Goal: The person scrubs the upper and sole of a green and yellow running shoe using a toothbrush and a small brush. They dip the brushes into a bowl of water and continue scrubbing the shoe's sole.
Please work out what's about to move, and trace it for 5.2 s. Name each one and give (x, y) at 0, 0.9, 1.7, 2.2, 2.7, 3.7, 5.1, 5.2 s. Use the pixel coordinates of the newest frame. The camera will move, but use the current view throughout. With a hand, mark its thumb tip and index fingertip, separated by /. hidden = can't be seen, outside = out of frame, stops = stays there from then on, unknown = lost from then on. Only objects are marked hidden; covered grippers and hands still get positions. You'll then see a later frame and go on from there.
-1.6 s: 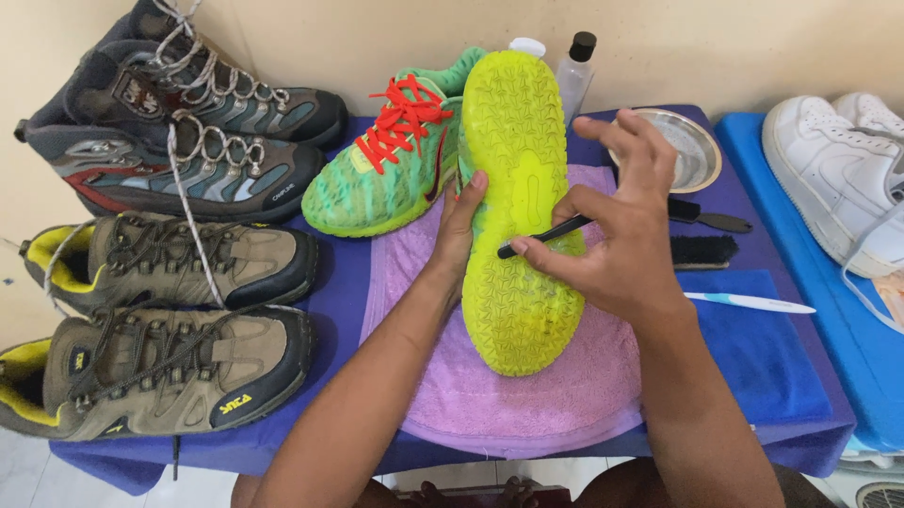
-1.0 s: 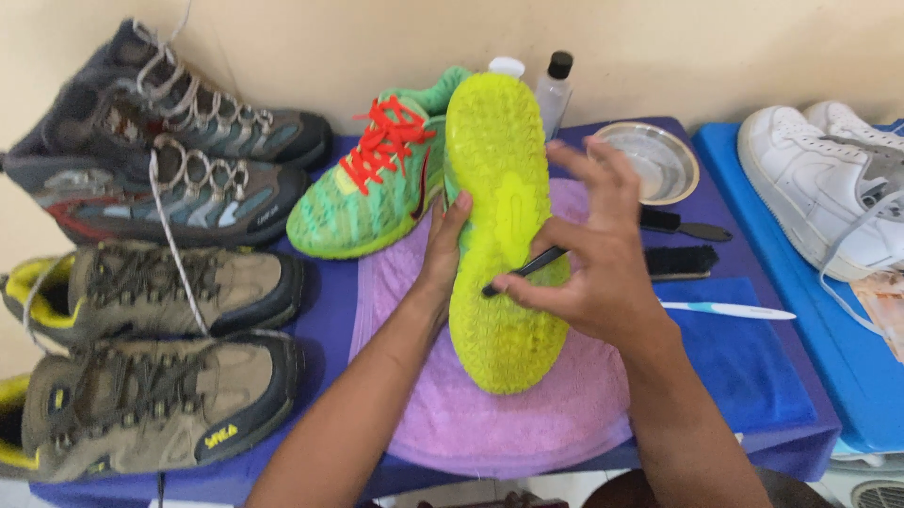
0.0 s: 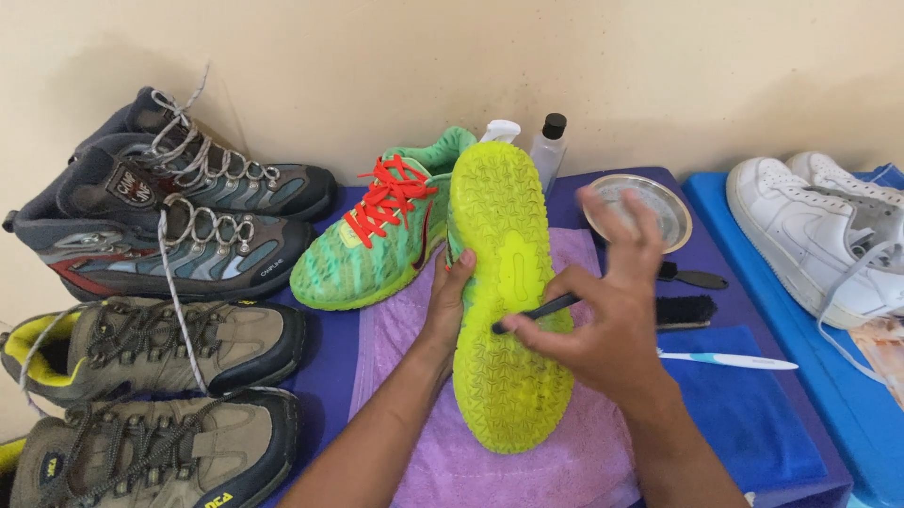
black toothbrush: (568, 299) (556, 311) (556, 310) (564, 302) (540, 322) (537, 332) (714, 235) (701, 236)
right hand: (504, 316)/(551, 303) (494, 327)/(542, 313) (497, 331)/(542, 307) (504, 317)/(553, 305) (481, 350)/(517, 328) (482, 360)/(515, 342) (691, 211)/(710, 216) (693, 217)/(703, 219)

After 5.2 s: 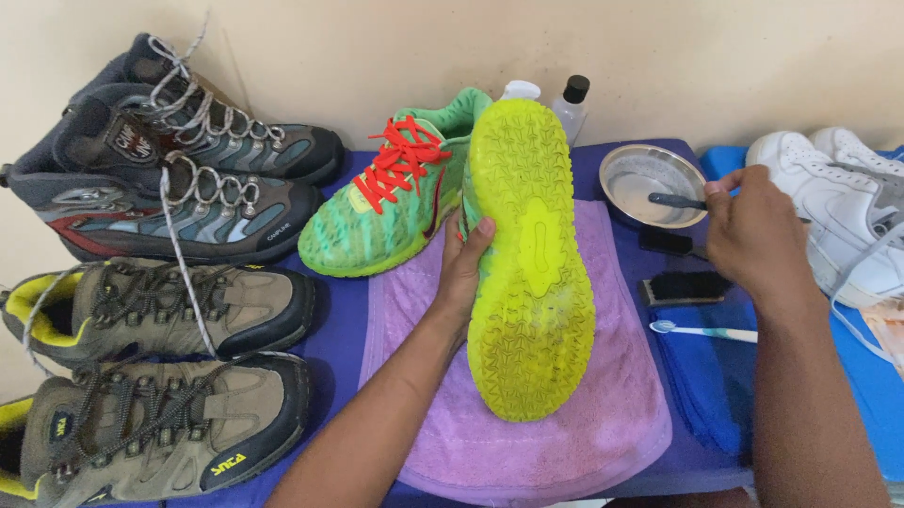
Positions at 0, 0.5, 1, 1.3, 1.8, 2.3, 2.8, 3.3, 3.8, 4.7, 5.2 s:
black toothbrush: (720, 209) (685, 212) (696, 213) (689, 228) (690, 239) (617, 321) (580, 340) (570, 351) (563, 330) (569, 309) (608, 321)
right hand: (714, 188)/(724, 191) (685, 217)/(674, 205) (695, 221)/(685, 205) (689, 232)/(682, 220) (674, 223)/(678, 225) (567, 338)/(610, 319) (527, 360)/(574, 337) (520, 372)/(564, 357) (506, 355)/(553, 337) (511, 329)/(553, 313) (559, 316)/(604, 318)

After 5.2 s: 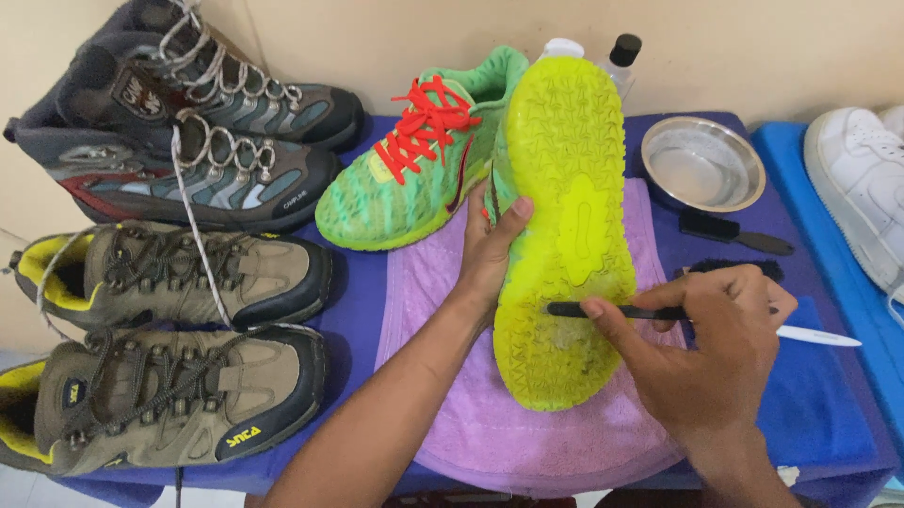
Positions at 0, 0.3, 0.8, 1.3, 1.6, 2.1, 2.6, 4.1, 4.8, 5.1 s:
green running shoe with yellow sole: (568, 231) (568, 231) (569, 228) (565, 260) (553, 276) stops
black toothbrush: (647, 312) (623, 321) (665, 303) (648, 305) (627, 316) (647, 349) (617, 378) (661, 310) (654, 318) (635, 355)
left hand: (522, 202)/(503, 166) (523, 207)/(501, 169) (528, 206)/(507, 170) (542, 210)/(498, 141) (536, 231)/(554, 165) (543, 218)/(574, 209) (538, 218)/(569, 211) stops
right hand: (592, 303)/(643, 308) (557, 312)/(611, 313) (612, 293)/(658, 297) (593, 297)/(649, 301) (572, 317)/(620, 311) (592, 374)/(635, 348) (569, 412)/(605, 382) (607, 336)/(640, 319) (598, 334)/(639, 321) (583, 379)/(624, 365)

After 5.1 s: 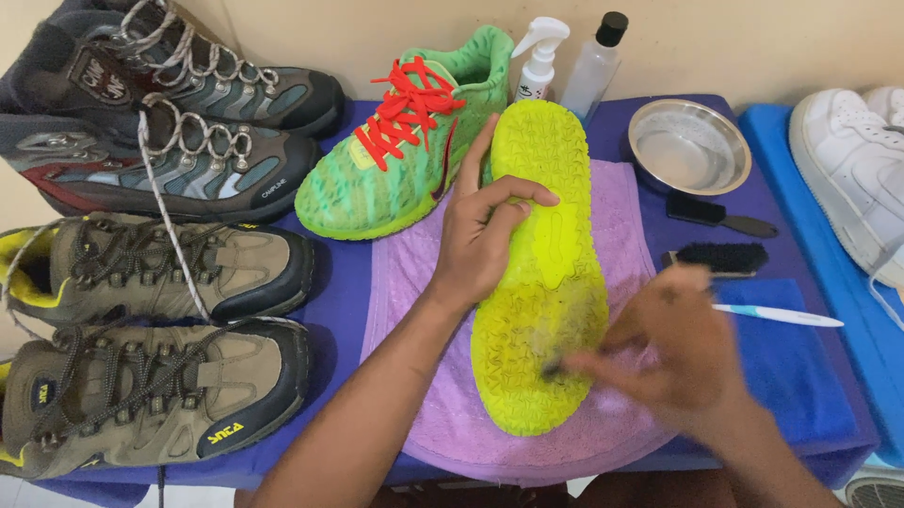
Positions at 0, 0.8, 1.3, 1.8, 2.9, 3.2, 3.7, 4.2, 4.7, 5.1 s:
black toothbrush: (621, 341) (643, 346) (642, 308) (572, 338) (570, 304) (578, 280) (567, 316) (575, 316) (598, 302) (586, 321)
left hand: (520, 205)/(551, 199) (519, 206)/(552, 200) (538, 210)/(552, 202) stops
right hand: (570, 367)/(611, 352) (589, 369)/(624, 350) (581, 326)/(631, 307) (513, 381)/(544, 343) (514, 344)/(552, 310) (523, 321)/(563, 284) (515, 358)/(546, 316) (511, 344)/(554, 317) (529, 313)/(571, 310) (515, 327)/(563, 324)

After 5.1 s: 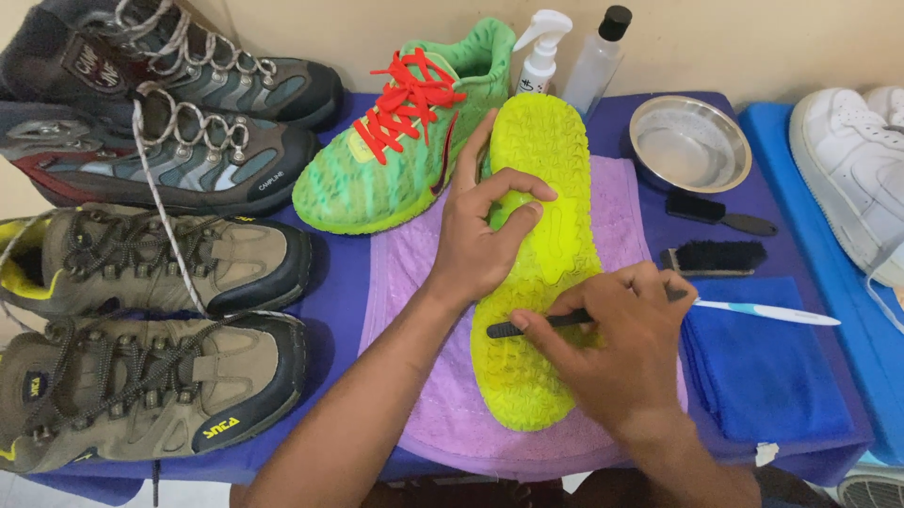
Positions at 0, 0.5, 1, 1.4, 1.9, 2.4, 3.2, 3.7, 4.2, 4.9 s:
black toothbrush: (583, 316) (596, 319) (579, 316) (619, 329) (640, 332) (615, 308) (586, 296) (589, 284) (602, 294) (611, 324)
right hand: (511, 322)/(560, 319) (532, 314)/(573, 320) (516, 305)/(555, 311) (563, 327)/(596, 329) (579, 331)/(623, 337) (551, 318)/(581, 317) (522, 310)/(566, 304) (522, 292)/(562, 290) (539, 282)/(579, 291) (554, 330)/(592, 322)

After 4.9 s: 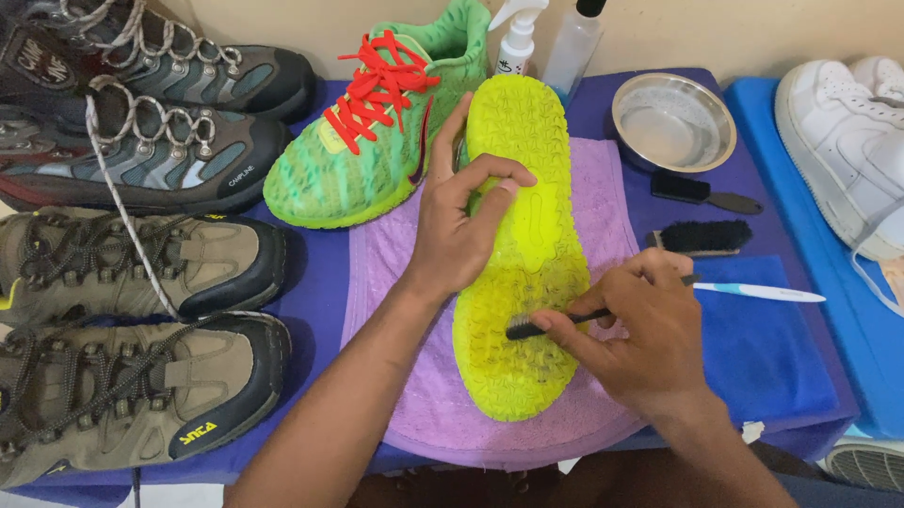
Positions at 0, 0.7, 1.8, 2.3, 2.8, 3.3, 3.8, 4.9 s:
black toothbrush: (596, 312) (587, 329) (608, 359) (628, 367) (623, 318) (602, 314) (601, 284) (617, 258)
right hand: (539, 320)/(577, 311) (520, 333)/(565, 331) (552, 353)/(585, 362) (564, 370)/(620, 371) (569, 325)/(634, 324) (554, 325)/(615, 318) (546, 292)/(612, 291) (571, 259)/(635, 258)

